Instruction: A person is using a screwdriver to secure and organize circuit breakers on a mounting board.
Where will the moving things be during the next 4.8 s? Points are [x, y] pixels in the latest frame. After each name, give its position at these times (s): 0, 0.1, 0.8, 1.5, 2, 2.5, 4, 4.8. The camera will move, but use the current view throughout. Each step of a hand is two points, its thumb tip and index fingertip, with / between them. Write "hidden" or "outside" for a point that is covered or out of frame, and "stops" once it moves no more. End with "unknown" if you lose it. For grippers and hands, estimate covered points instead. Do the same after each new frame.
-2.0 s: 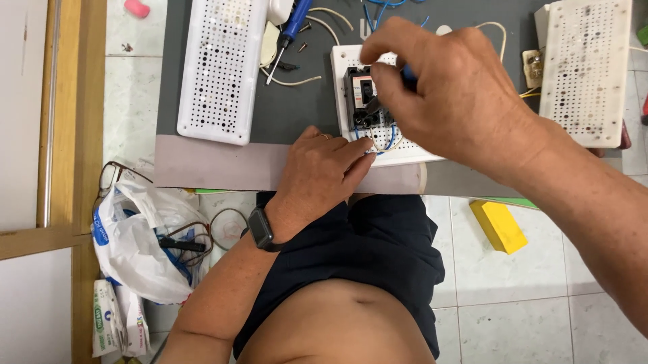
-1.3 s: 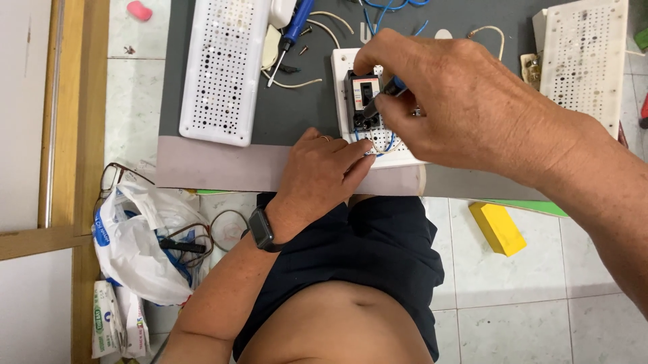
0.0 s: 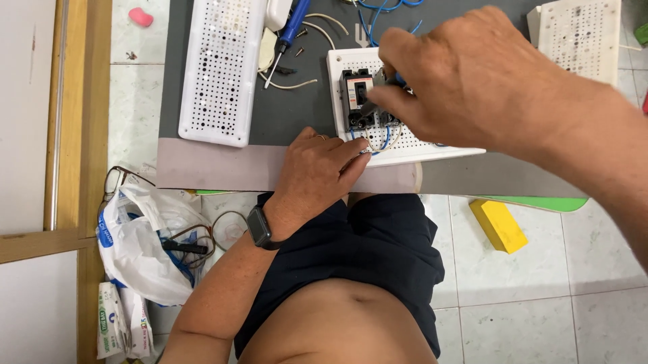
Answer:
right hand: [378, 83]/[419, 66] [372, 82]/[422, 68] [376, 86]/[363, 71] [384, 87]/[362, 66] [365, 88]/[373, 51] [370, 81]/[400, 82] [377, 64]/[378, 60] [386, 91]/[361, 65]

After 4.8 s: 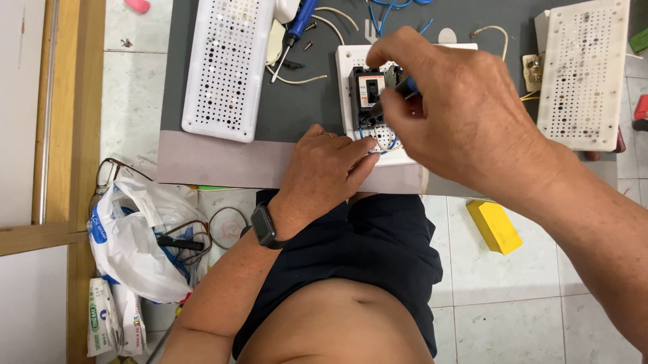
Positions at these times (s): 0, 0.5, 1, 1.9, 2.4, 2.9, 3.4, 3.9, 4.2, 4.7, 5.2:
blue and black handled screwdriver: [400, 93] [404, 92] [402, 90] [409, 92] [417, 91] [421, 90] [417, 86] [402, 84] [403, 84] [407, 85] [411, 87]
right hand: [402, 91]/[378, 63] [379, 85]/[390, 64] [402, 92]/[384, 57] [403, 91]/[393, 49] [404, 96]/[404, 53] [406, 93]/[409, 53] [385, 72]/[409, 71] [391, 80]/[383, 69] [395, 83]/[384, 63] [391, 78]/[384, 52] [416, 89]/[393, 42]

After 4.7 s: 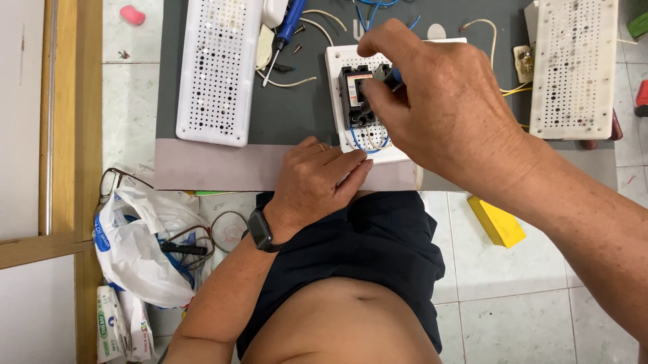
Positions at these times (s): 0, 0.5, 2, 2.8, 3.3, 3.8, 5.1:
blue and black handled screwdriver: [391, 83] [394, 86] [387, 86] [389, 82] [402, 81] [405, 102] [399, 97]
right hand: [375, 77]/[366, 52] [400, 87]/[373, 42] [388, 91]/[364, 60] [396, 88]/[368, 49] [407, 85]/[382, 41] [407, 105]/[388, 73] [397, 101]/[383, 74]

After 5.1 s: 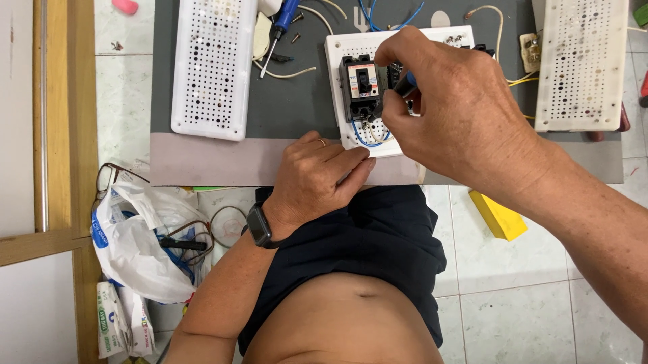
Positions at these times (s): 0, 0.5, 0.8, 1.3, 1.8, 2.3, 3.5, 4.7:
blue and black handled screwdriver: [402, 89] [400, 93] [402, 92] [403, 95] [393, 104] [393, 108] [402, 102] [408, 101]
left hand: [371, 156]/[361, 157] [371, 154]/[361, 157] [371, 154]/[360, 157] [371, 156]/[363, 158] [369, 155]/[361, 158] [369, 153]/[361, 155] [359, 142]/[336, 154] [343, 133]/[327, 158]
right hand: [400, 92]/[385, 64] [398, 94]/[385, 68] [394, 89]/[387, 71] [367, 96]/[400, 87] [396, 104]/[413, 90] [382, 91]/[445, 85] [389, 108]/[436, 82] [388, 108]/[432, 80]

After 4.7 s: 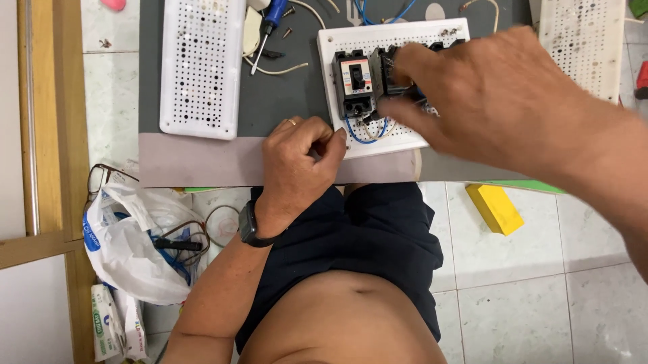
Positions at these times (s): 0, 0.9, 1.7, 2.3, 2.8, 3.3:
blue and black handled screwdriver: [403, 96] [428, 81] [396, 59] [415, 59] [400, 61] [403, 61]
right hand: [383, 103]/[427, 74] [418, 33]/[455, 69] [386, 53]/[376, 32] [385, 51]/[387, 24] [384, 40]/[369, 24] [396, 61]/[365, 25]

